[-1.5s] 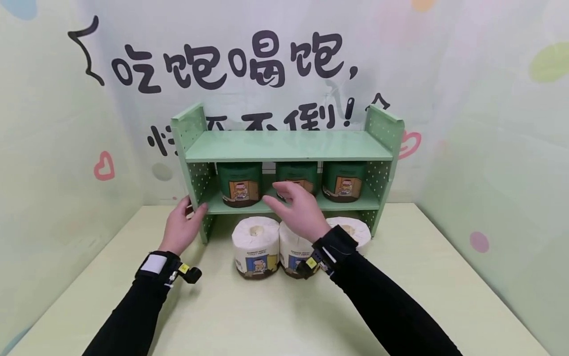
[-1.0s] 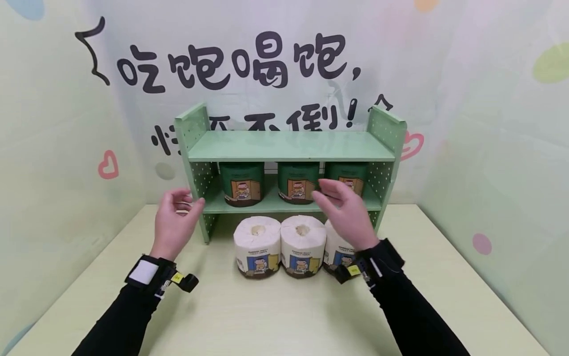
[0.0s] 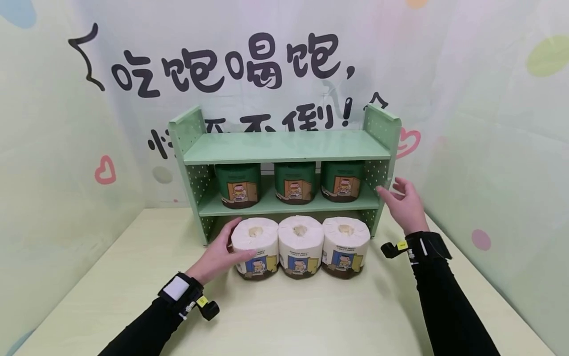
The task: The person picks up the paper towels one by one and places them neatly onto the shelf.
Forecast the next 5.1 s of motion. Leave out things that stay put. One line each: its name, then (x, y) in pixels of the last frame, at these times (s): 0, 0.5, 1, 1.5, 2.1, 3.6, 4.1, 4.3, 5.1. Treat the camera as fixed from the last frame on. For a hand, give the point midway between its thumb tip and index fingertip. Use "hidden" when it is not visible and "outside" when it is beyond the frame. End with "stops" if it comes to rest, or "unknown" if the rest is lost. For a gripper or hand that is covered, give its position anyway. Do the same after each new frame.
white wrapped paper roll: (255, 248) (255, 248) (254, 250) (255, 250) (253, 253) (255, 223) (282, 191) (295, 177) (308, 143)
left hand: (240, 233) (242, 237) (242, 241) (242, 241) (241, 243) (242, 210) (268, 177) (280, 161) (294, 129)
right hand: (381, 181) (365, 197) stops

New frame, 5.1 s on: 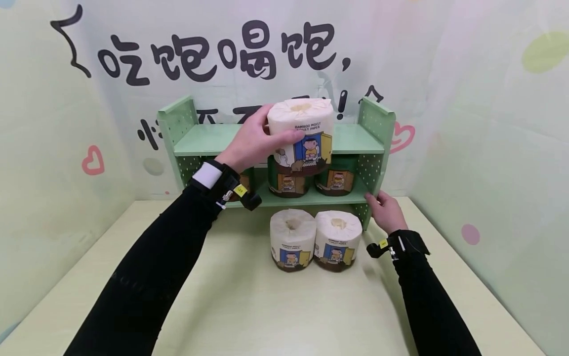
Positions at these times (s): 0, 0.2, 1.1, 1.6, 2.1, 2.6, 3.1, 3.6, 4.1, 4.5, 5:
white wrapped paper roll: (301, 136) (302, 135) (312, 128) (316, 123) (322, 120) (335, 116) stops
left hand: (287, 122) (289, 122) (294, 116) (305, 110) (303, 112) (308, 114) (310, 116) (294, 138) (281, 172) (276, 196) (275, 211)

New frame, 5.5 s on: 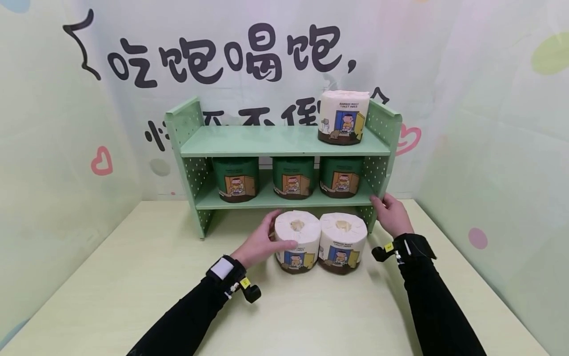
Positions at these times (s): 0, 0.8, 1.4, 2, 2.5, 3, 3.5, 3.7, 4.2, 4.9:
left hand: (281, 225) (285, 235) (282, 235) (283, 236) (280, 235) (277, 232) (280, 231) (281, 230) (281, 228) (284, 225)

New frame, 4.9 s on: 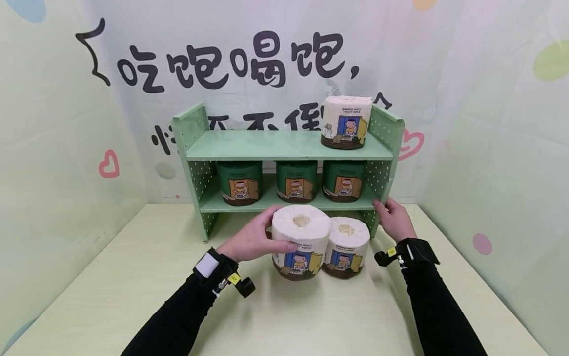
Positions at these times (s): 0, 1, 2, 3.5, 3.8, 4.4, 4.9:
white wrapped paper roll: (300, 241) (293, 217) (286, 146) (286, 131) (287, 127) (291, 123) (291, 123)
left hand: (287, 228) (277, 201) (271, 132) (267, 117) (267, 114) stops

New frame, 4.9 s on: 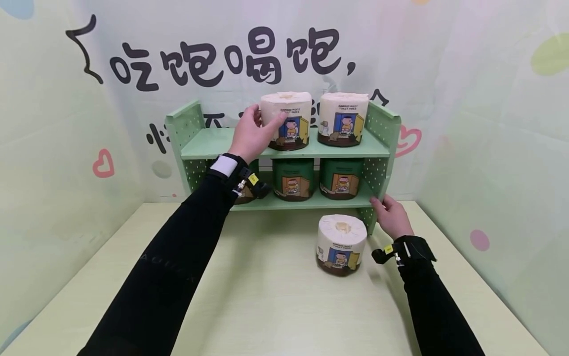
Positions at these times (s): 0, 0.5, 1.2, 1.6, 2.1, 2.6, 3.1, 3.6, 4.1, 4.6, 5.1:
white wrapped paper roll: (340, 244) (340, 244) (340, 244) (340, 244) (340, 244) (340, 244) (339, 246) (331, 249) (330, 249) (326, 248) (325, 244)
left hand: (264, 108) (260, 111) (275, 158) (282, 177) (293, 194) (315, 219) (318, 231) (316, 239) (313, 236) (311, 239) (308, 232)

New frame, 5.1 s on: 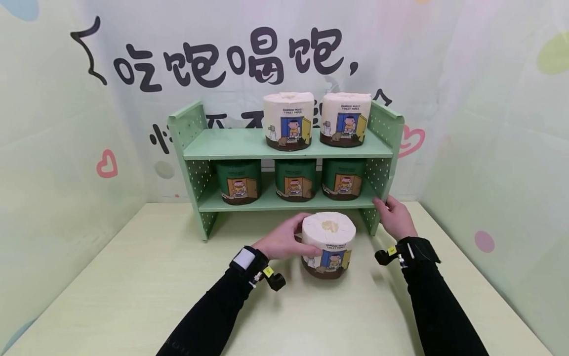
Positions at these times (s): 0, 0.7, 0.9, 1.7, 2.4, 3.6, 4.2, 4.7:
white wrapped paper roll: (327, 245) (317, 230) (311, 223) (272, 187) (235, 140) (229, 125) stops
left hand: (311, 233) (301, 215) (294, 208) (250, 173) (210, 129) (206, 116) (207, 114) (211, 115)

